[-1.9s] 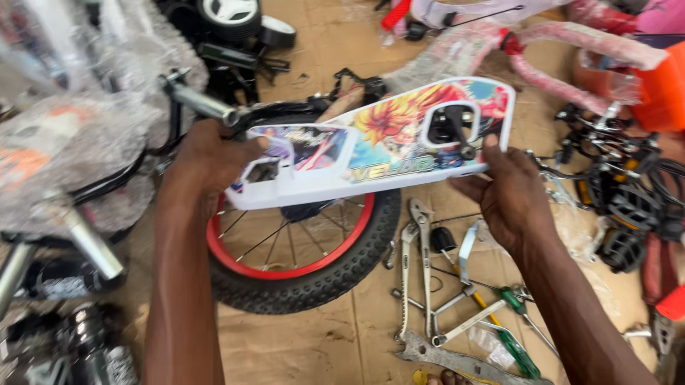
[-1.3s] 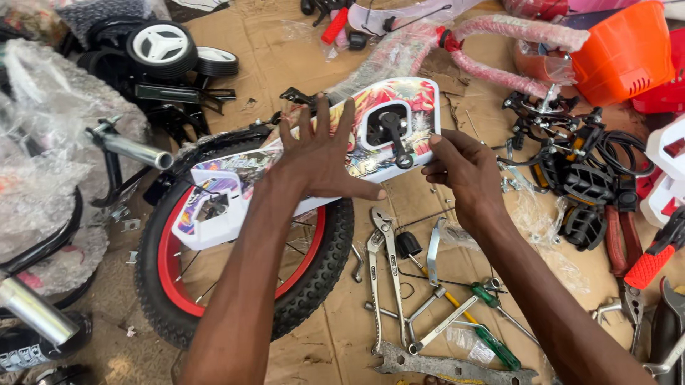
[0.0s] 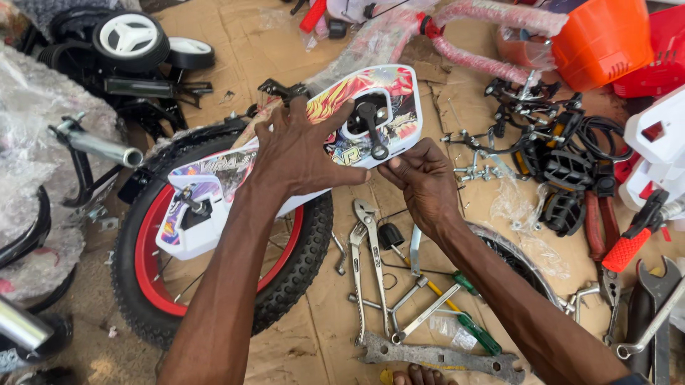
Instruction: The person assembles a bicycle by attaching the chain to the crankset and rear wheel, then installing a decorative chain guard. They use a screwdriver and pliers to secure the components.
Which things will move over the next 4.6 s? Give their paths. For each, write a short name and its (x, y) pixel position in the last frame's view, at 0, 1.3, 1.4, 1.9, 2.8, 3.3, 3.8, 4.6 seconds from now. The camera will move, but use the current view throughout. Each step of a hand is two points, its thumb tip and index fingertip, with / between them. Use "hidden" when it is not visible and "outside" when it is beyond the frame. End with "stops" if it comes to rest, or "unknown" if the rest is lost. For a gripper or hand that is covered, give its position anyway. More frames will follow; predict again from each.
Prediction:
small silver screw: hidden (420, 180) (419, 176) (403, 155) (396, 157) stops
right hand: (395, 162)/(405, 159) (428, 181)/(428, 180) (426, 173)/(426, 171) (412, 160)/(413, 153) (400, 161)/(402, 154) (398, 159)/(401, 153) (398, 156)/(407, 167) (394, 163)/(400, 159)

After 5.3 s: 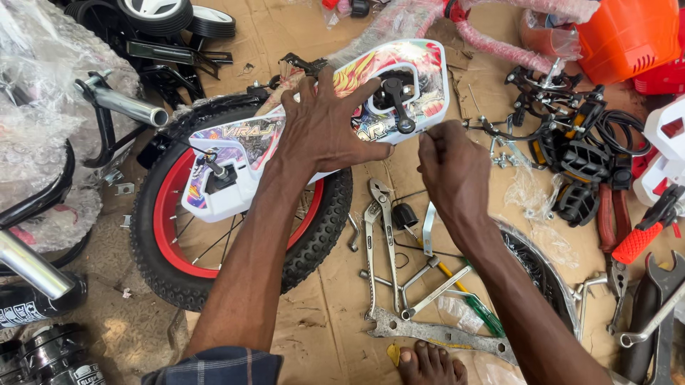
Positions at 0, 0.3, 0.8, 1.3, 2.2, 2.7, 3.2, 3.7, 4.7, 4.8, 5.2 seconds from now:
white chain guard with cartoon print: (318, 128) (308, 134) (312, 130) (312, 134) (311, 136) (310, 136) (308, 136) (328, 126) (354, 165) (383, 166) (389, 156)
partly assembled child's bicycle: (286, 141) (286, 141) (286, 141) (286, 141) (286, 141) (286, 141) (286, 141) (302, 134) (320, 134) (326, 134) (295, 102)
left hand: (382, 159)/(375, 81) (395, 159)/(378, 65) (405, 151)/(407, 75) (410, 149)/(406, 76) (406, 153)/(405, 77) (406, 153)/(404, 79) (405, 153)/(403, 80) (319, 60)/(300, 59) (313, 85)/(248, 81) (317, 92)/(256, 96) (339, 99)/(245, 130)
right hand: (422, 133)/(430, 141) (421, 134)/(432, 141) (422, 134)/(429, 145) (422, 133)/(432, 137) (421, 136)/(420, 146) (424, 133)/(426, 144) (417, 140)/(413, 152) (468, 44)/(446, 70) (446, 38)/(450, 52) (460, 31)/(463, 51) outside

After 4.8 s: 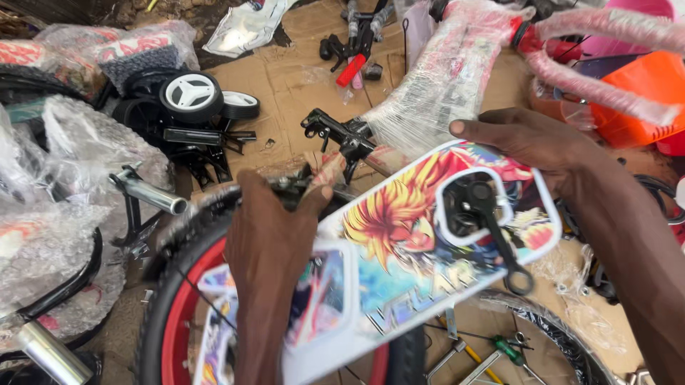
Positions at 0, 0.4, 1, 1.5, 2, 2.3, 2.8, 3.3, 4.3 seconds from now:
white chain guard with cartoon print: (391, 257) (394, 266) (370, 250) (335, 264) (327, 270) (327, 274) (320, 284) (317, 285) (313, 287)
partly assembled child's bicycle: (337, 219) (310, 206) (326, 202) (311, 198) (320, 208) (325, 215) (317, 222) stops
left hand: (327, 196)/(273, 199) (344, 228)/(261, 265) (368, 227)/(326, 235) (429, 201)/(408, 165) (421, 204)/(413, 175) (427, 193)/(416, 173) (418, 206)/(408, 183) (414, 203)/(404, 178) (414, 205)/(400, 175)
right hand: (456, 133)/(462, 143) (478, 122)/(467, 67) (455, 111)/(454, 97) (450, 114)/(442, 104) (459, 159)/(441, 173) (452, 164)/(430, 175) (432, 162)/(414, 170) (457, 196)/(452, 197) (426, 188)/(423, 183)

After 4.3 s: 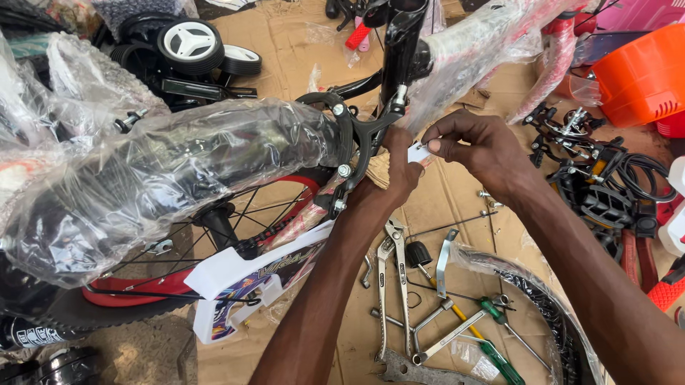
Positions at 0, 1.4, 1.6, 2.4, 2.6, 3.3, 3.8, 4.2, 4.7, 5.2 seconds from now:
partly assembled child's bicycle: (316, 176) (317, 169) (318, 165) (312, 164) stops
yellow screwdriver with green handle: (477, 335) (477, 335) (477, 335) (477, 335) (477, 335) (476, 332) (501, 323) (577, 57) (472, 47) (460, 56)
left hand: (417, 168)/(405, 135) (418, 161)/(394, 117) (417, 161)/(394, 117) (409, 150)/(395, 129) (401, 153)/(392, 139) (413, 154)/(407, 140) (412, 157)/(409, 136) (414, 160)/(419, 120) (412, 153)/(416, 121) (412, 153)/(407, 128)
right hand: (431, 149)/(428, 144) (410, 143)/(413, 130) (414, 143)/(414, 133) (419, 150)/(417, 140) (422, 143)/(417, 135) (498, 372)/(503, 349) (547, 373)/(532, 332) (650, 29)/outside (575, 6)/outside (531, 21)/outside

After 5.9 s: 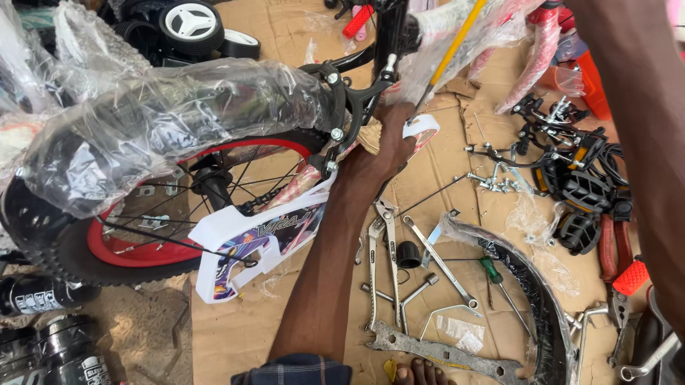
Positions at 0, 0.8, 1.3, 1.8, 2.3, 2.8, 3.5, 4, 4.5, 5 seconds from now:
white chain guard with cartoon print: (314, 212) (315, 213) (311, 213) (313, 210) (312, 211) (316, 207) (311, 201) (312, 196) (320, 197) (322, 191)
partly assembled child's bicycle: (312, 141) (313, 145) (309, 143) (312, 140) (311, 142) (317, 138) (297, 146) (302, 140) (307, 143) (311, 139)
yellow screwdriver with green handle: (457, 43) (453, 45) (456, 39) (460, 38) (456, 37) (535, 108) (501, 128) (499, 121) (483, 184) (462, 164)
left hand: (413, 140)/(409, 108) (411, 140)/(409, 111) (411, 142)/(407, 112) (412, 141)/(408, 111) (411, 138)/(408, 111) (415, 147)/(425, 118) (146, 214)/(193, 239) (158, 221)/(185, 201) (221, 207)/(216, 203) (220, 201)/(219, 210)
right hand: (497, 32)/(507, 7) (495, 22)/(505, 6) (497, 16)/(509, 4) (507, 8)/(522, 2) outside (457, 14)/outside (437, 30)/(443, 14) (434, 26)/(440, 12) (426, 119)/(436, 98) (419, 140)/(427, 117)

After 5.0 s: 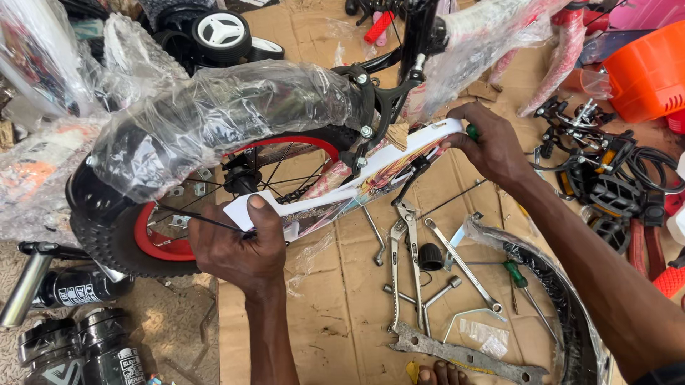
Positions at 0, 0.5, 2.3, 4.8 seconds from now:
white chain guard with cartoon print: (348, 187) (344, 190) (340, 206) (342, 208)
yellow screwdriver with green handle: (487, 160) (482, 142) (497, 51) hidden
left hand: (255, 194)/(251, 203) (301, 205)/(246, 219) (417, 139)/(437, 108) (420, 139)/(437, 105)
right hand: (442, 140)/(449, 116) (441, 140)/(450, 117) outside unknown

